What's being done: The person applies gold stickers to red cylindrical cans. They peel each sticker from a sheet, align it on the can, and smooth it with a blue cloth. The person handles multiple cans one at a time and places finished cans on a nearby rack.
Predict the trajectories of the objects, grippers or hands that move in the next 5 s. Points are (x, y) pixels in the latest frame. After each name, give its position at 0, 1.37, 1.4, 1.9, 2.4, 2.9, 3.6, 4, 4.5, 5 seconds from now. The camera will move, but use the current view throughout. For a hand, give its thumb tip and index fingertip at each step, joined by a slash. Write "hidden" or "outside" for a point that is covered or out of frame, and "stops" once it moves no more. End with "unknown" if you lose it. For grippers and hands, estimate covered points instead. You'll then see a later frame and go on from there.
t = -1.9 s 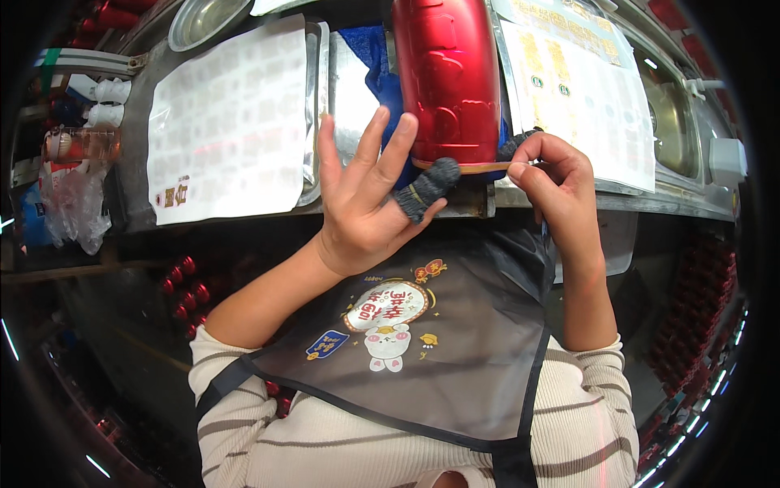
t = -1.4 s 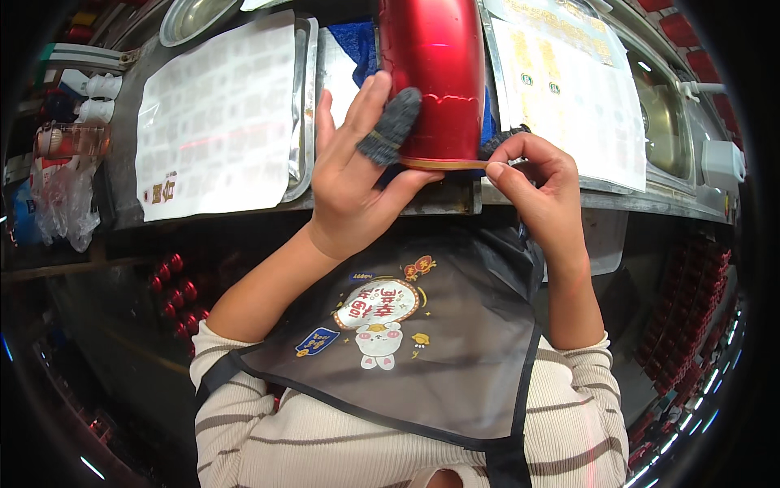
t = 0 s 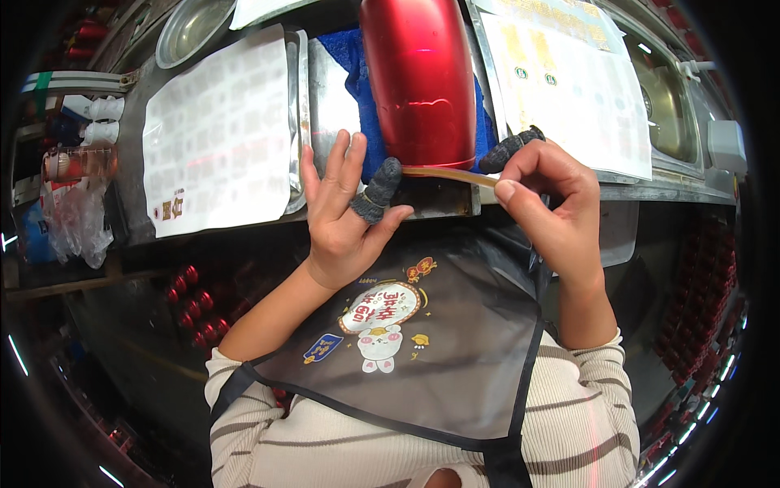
red metallic bottle: (418, 71) (420, 68) (420, 68) (420, 62) (422, 71) (417, 68) (408, 71) (409, 71) (396, 73) (396, 73)
thin gold strip sticker: (448, 174) (454, 171) (456, 170) (469, 165) (447, 169) (463, 164) (433, 177) (411, 180) (415, 175) (421, 174)
dark blue scraper: (535, 254) hidden hidden hidden hidden hidden hidden (476, 197) (470, 197) (469, 198)
left hand: (403, 209)/(390, 169) (410, 206)/(401, 181) (411, 205)/(405, 179) (445, 171)/(451, 128) (410, 210)/(394, 179) (410, 199)/(412, 173) (395, 199)/(377, 153) (394, 209)/(391, 180) (384, 206)/(378, 161) (377, 211)/(377, 169)
right hand: (503, 185)/(509, 186) (500, 168)/(506, 174) (500, 167)/(506, 174) (485, 160)/(491, 167) (424, 179)/(484, 148) (442, 166)/(482, 152) (410, 182)/(468, 129) (429, 170)/(471, 129) (433, 167)/(457, 136) (425, 174)/(457, 135)

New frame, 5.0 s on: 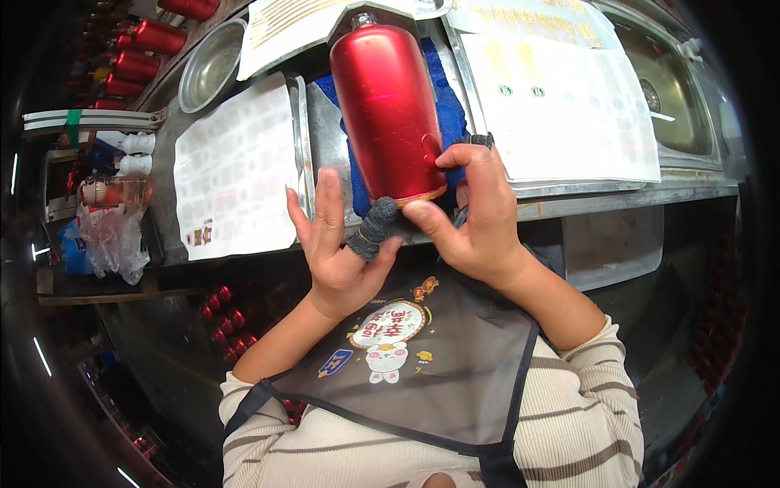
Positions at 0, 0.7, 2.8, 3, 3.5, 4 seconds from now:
red metallic bottle: (386, 107) (390, 105) (404, 105) stops
thin gold strip sticker: (418, 198) (387, 200) (425, 210) stops
dark blue scraper: (461, 217) (452, 246) (599, 39) (598, 39) (587, 30) (602, 42)
left hand: (386, 233)/(380, 195) (398, 222)/(402, 200) (393, 214)/(321, 122) (351, 159)/(299, 73) (561, 41)/(545, 18) (551, 40)/(532, 16)
right hand: (418, 198)/(446, 159) (440, 182)/(445, 156) (584, 17)/(587, 6) (584, 17)/(585, 9) (577, 3)/(579, 3) (594, 7)/(595, 10)

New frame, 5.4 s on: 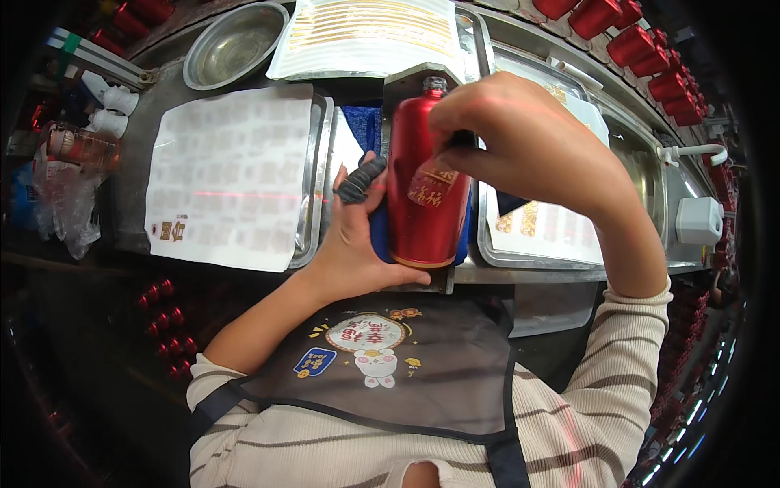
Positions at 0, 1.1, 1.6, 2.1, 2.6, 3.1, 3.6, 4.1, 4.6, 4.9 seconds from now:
square gold label sticker with script: (433, 183) (437, 166) (439, 165) (443, 163) (440, 163) (441, 170) (450, 180) (439, 173) (433, 168) hidden
dark blue scraper: (511, 201) (481, 241) (496, 245) (487, 248) (506, 228) (464, 157) (441, 101) (490, 141) (499, 158) (507, 242)
left hand: (428, 273)/(378, 162) (430, 188)/(388, 159) (410, 164)/(375, 161) (432, 176)/(389, 158) (429, 181)/(384, 159) (445, 199)/(399, 153) (407, 183)/(409, 130) (396, 183)/(396, 137) (453, 264)/(403, 151) (435, 277)/(407, 153)
right hand: (452, 160)/(455, 145) (444, 192)/(477, 142) (472, 175)/(480, 142) (457, 179)/(480, 137) (492, 156)/(490, 144) (462, 154)/(470, 126) (453, 143)/(454, 126) (479, 189)/(476, 173) (505, 139)/(514, 122) (489, 187)/(491, 181)

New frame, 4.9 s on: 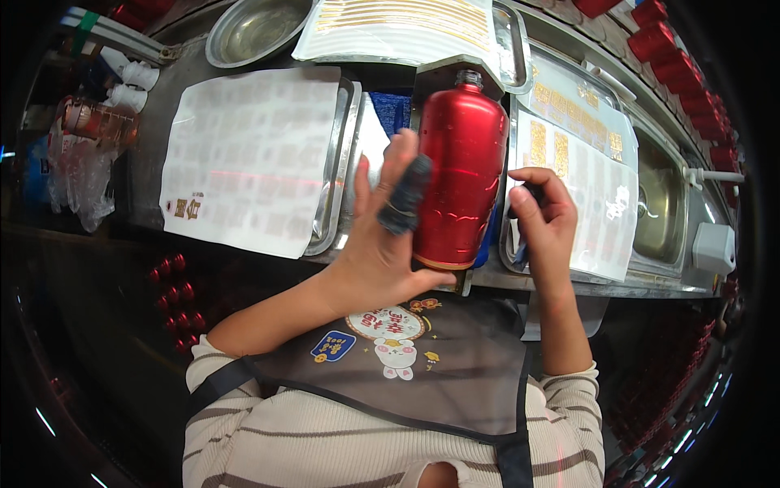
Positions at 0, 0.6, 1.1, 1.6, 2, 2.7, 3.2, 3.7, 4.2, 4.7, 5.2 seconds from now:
red metallic bottle: (458, 173) (466, 176) (473, 163) stops
thin gold strip sticker: (442, 265) (453, 265) (460, 244) stops
dark blue scraper: (520, 248) (525, 253) (552, 250) (561, 253) (564, 263) (577, 238) (571, 244) (507, 291) (379, 303) (385, 294) (395, 256)
white sticker backing sheet: (250, 159) (250, 159) (259, 157) (273, 157) (274, 162) (239, 154) (245, 155) (251, 123) (249, 100) (201, 86) (154, 66)
gold two-character sticker with red emblem: (185, 207) (185, 207) (194, 209) (202, 211) (202, 213) (169, 199) (169, 199) (169, 199) (156, 179) (141, 155) (102, 111)
left hand: (447, 273)/(434, 154) (447, 263)/(420, 137) (165, 202)/(153, 203) (185, 103)/(182, 88) (182, 106)/(182, 90) (294, 254)/(281, 223) (308, 231)/(305, 212) (278, 139)/(272, 125) (228, 43)/(221, 39) (193, 21)/(174, 15) (95, 18)/(89, 13)
right hand: (509, 192)/(513, 185) (521, 191)/(530, 169) (552, 183)/(549, 164) (557, 187)/(557, 168) (564, 188)/(565, 170) (558, 161)/(557, 142) (558, 172)/(557, 151) (486, 193)/(485, 147) (326, 242)/(319, 209) (332, 239)/(324, 212) (321, 175)/(319, 163)

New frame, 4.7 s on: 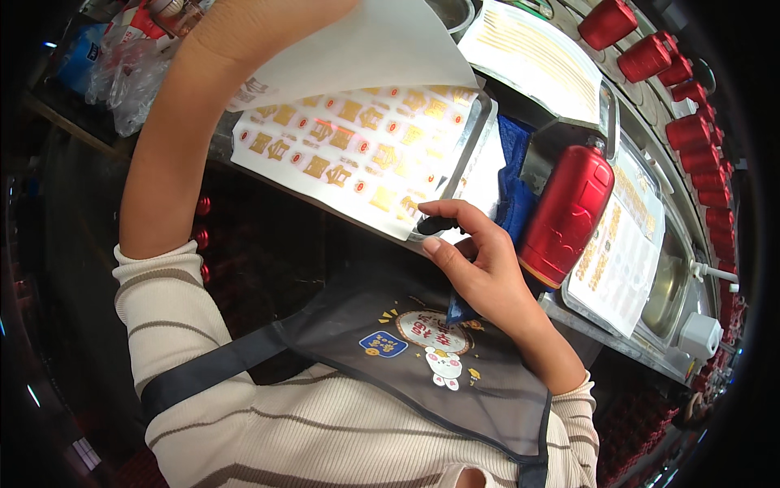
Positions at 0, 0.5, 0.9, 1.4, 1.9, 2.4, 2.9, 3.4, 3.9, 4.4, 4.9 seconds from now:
dark blue scraper: (461, 307) (494, 290) (605, 218) (636, 304) (610, 328) (585, 323) (568, 322) (564, 324) (613, 410) (575, 407) (571, 375)
white sticker backing sheet: (366, 49) (342, 6) (626, 91) (665, 143) (628, 172) (593, 175) (575, 177) (569, 177) (668, 306) (594, 395) hidden
gold two-character sticker with red emblem: (250, 89) (210, 18) (247, 12) (546, 82) (523, 108) (518, 113) (516, 123) (479, 73) (398, 7) outside (448, 107)
right hand: (431, 245)/(425, 214) (467, 204)/(445, 175) (695, 116)/(536, 59) (651, 218)/(659, 173) (625, 253)/(615, 235) (607, 274)/(609, 250) (584, 277)/(589, 257) (583, 279)/(589, 261) (657, 385)/(662, 373) (594, 412)/(595, 413) (589, 375)/(592, 374)

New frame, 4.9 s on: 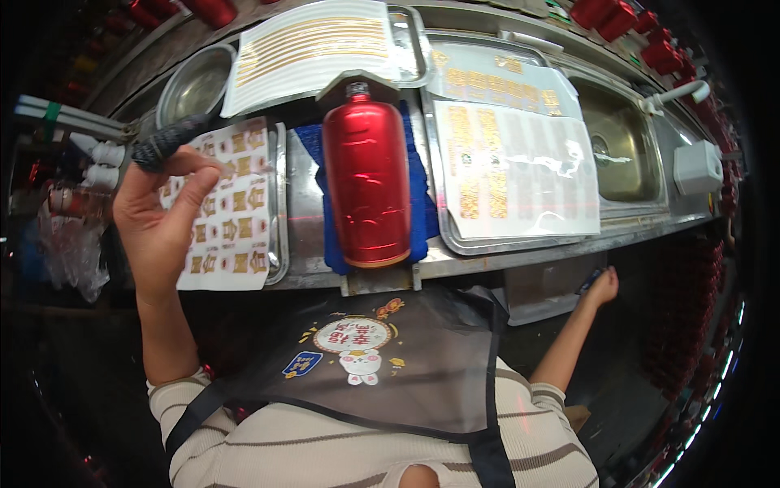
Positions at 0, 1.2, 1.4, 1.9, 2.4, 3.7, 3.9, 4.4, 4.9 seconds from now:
red metallic bottle: (367, 179) (379, 181) (381, 183) (388, 183) (397, 182) (424, 176) (425, 175) (426, 172) (417, 174)
thin gold strip sticker: (379, 262) (383, 268) (386, 270) (391, 270) (401, 270) (424, 264) (425, 263) (428, 261) (421, 263)
dark blue scraper: (590, 282) (443, 215) (441, 222) (443, 196) (451, 200) (482, 219) (482, 217) (483, 190) (470, 191)
gold two-character sticker with red emblem: (219, 171) (382, 167) (383, 169) (392, 164) (405, 162) (436, 160) (437, 159) (437, 158) (425, 162)
left hand: (210, 174)/(196, 143) (381, 204)/(345, 142) (385, 209)/(347, 144) (394, 195)/(361, 148) (405, 195)/(373, 150) (419, 137)/(397, 123) (421, 135)/(399, 120) (416, 110)/(399, 105) (402, 109)/(387, 113)
right hand: (606, 267)/(609, 264) (405, 208)/(406, 136) (402, 211)/(390, 142) (401, 189)/(386, 121) (414, 191)/(403, 121) (447, 143)/(458, 107) (447, 142)/(459, 107) (444, 107)/(451, 104) (424, 114)/(442, 107)

